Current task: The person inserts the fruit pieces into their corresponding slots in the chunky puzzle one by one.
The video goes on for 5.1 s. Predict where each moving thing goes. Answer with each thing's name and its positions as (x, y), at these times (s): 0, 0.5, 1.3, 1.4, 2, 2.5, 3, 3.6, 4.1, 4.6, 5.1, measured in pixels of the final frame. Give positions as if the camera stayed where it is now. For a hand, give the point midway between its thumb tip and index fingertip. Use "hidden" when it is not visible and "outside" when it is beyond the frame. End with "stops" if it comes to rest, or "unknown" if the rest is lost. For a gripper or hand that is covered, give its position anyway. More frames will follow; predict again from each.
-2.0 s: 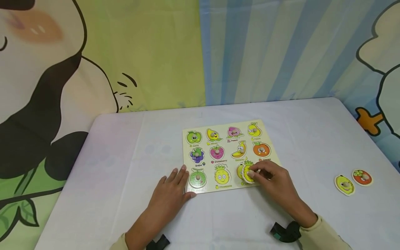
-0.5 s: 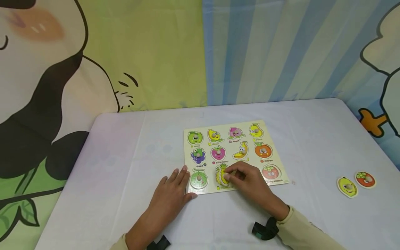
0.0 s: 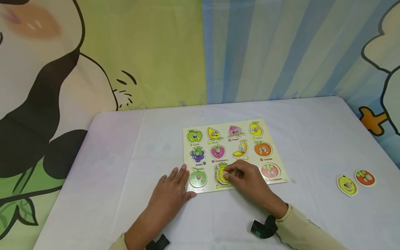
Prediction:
right hand: (223, 175) (223, 176) (222, 177) (222, 177) (223, 176) (235, 170) (252, 165) (274, 165) (290, 164) (320, 162) (353, 174)

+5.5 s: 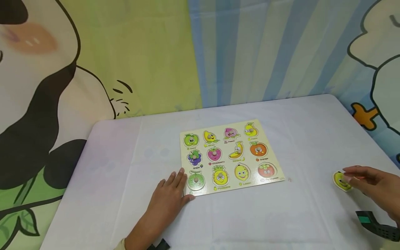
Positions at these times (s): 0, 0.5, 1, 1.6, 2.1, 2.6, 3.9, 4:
yellow lemon puzzle piece: (342, 181) (342, 182) (343, 179) (347, 170) (343, 169) (340, 168) (267, 169) (265, 170)
right hand: (348, 174) (345, 180) (349, 178) (357, 170) (351, 169) (346, 168) (268, 169) (265, 169)

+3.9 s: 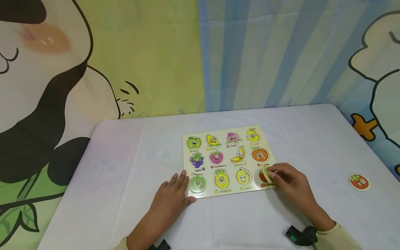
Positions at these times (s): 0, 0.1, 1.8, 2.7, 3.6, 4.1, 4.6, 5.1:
yellow lemon puzzle piece: (268, 174) (266, 174) (244, 176) stops
right hand: (269, 173) (266, 174) (244, 177) (243, 178) (244, 179) (250, 176) (309, 157) (378, 172)

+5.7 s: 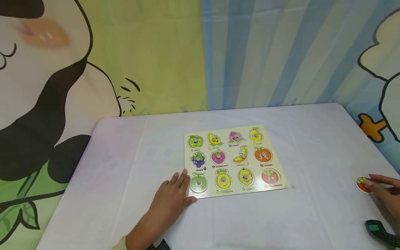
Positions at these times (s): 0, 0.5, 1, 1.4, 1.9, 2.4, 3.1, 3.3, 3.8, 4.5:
red-orange persimmon puzzle piece: (365, 185) (363, 184) (352, 176) (341, 174) (312, 173) (300, 173) (274, 174) stops
right hand: (375, 177) (371, 180) (359, 175) (345, 173) (316, 172) (300, 172) (274, 173) (273, 173) (272, 175) (269, 177)

